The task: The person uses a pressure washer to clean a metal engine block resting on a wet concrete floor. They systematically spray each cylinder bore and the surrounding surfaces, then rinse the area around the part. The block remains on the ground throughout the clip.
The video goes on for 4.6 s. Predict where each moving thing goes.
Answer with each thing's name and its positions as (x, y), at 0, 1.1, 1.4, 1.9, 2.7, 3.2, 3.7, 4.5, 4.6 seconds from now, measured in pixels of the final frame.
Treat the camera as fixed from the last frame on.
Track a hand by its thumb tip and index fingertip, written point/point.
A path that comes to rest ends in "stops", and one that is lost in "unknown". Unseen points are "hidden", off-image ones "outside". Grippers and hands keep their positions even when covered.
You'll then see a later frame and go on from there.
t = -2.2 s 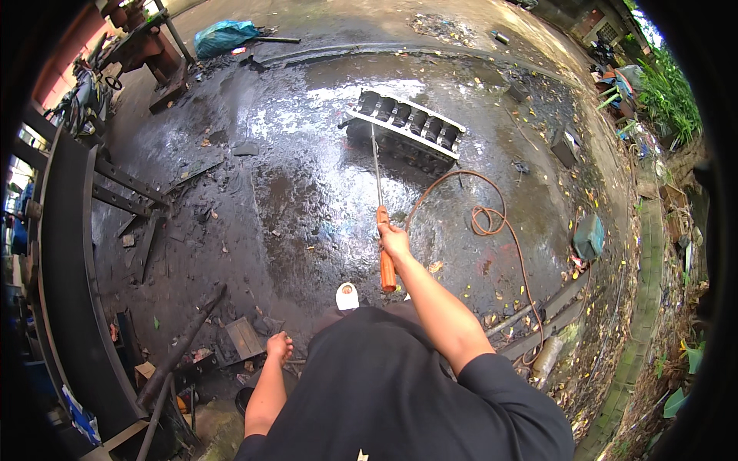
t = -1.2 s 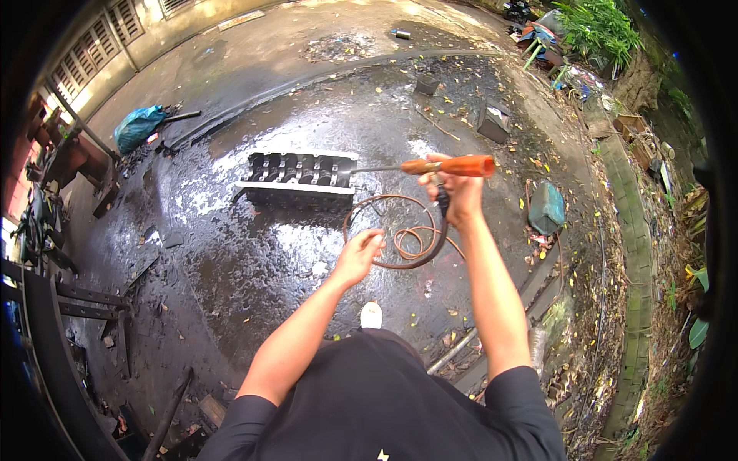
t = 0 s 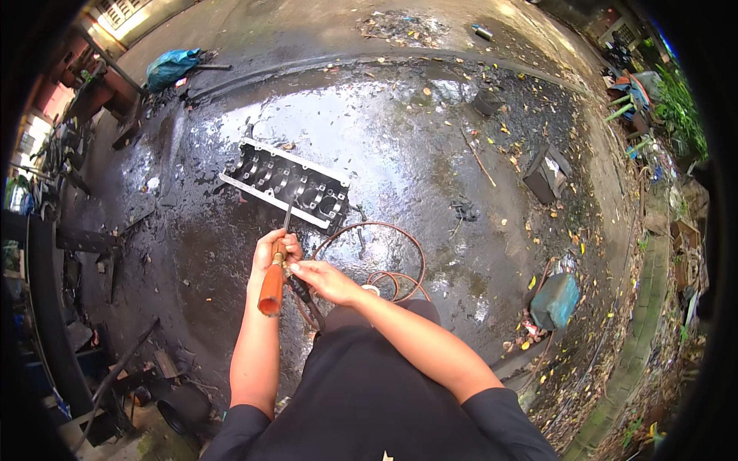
pressure washer wand with orange handle: (283, 240) (412, 301) (426, 283) (466, 265) (484, 265) stops
left hand: (282, 227)/(288, 234) (421, 310)/(425, 315) (436, 287)/(438, 293) (482, 269)/(483, 273) (500, 268)/(499, 272) (502, 265)/(503, 268) stops
right hand: (291, 267)/(288, 273) (514, 199)/(512, 201) (530, 165)/(529, 169) (526, 150)/(524, 154) (533, 156)/(532, 160) stops

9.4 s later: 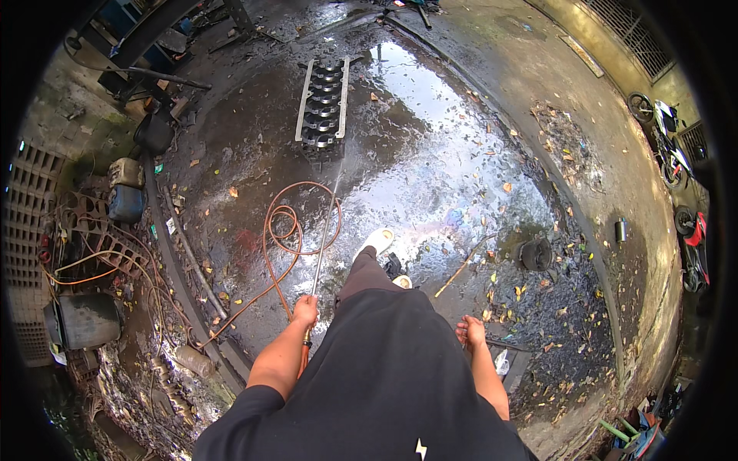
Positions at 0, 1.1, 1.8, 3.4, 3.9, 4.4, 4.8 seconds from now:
pressure washer wand with orange handle: (316, 280) (316, 273) (335, 274) (339, 278) (337, 260) stops
left hand: (316, 295)/(316, 301) (313, 293)/(313, 299) (338, 293)/(336, 292) (342, 302)/(341, 298) stops
right hand: (466, 316)/(462, 318) (457, 317)/(454, 319) (361, 290)/(359, 291) (338, 283)/(337, 277) stops

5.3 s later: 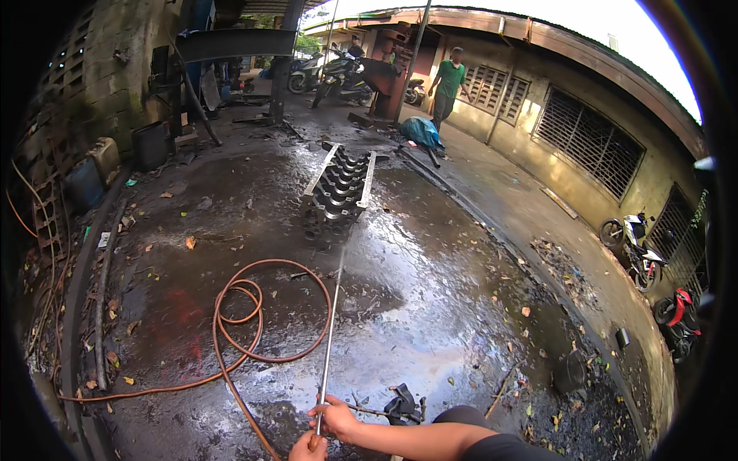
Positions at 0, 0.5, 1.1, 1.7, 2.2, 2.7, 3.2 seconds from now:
pressure washer wand with orange handle: (325, 369) (326, 369) (318, 389) stops

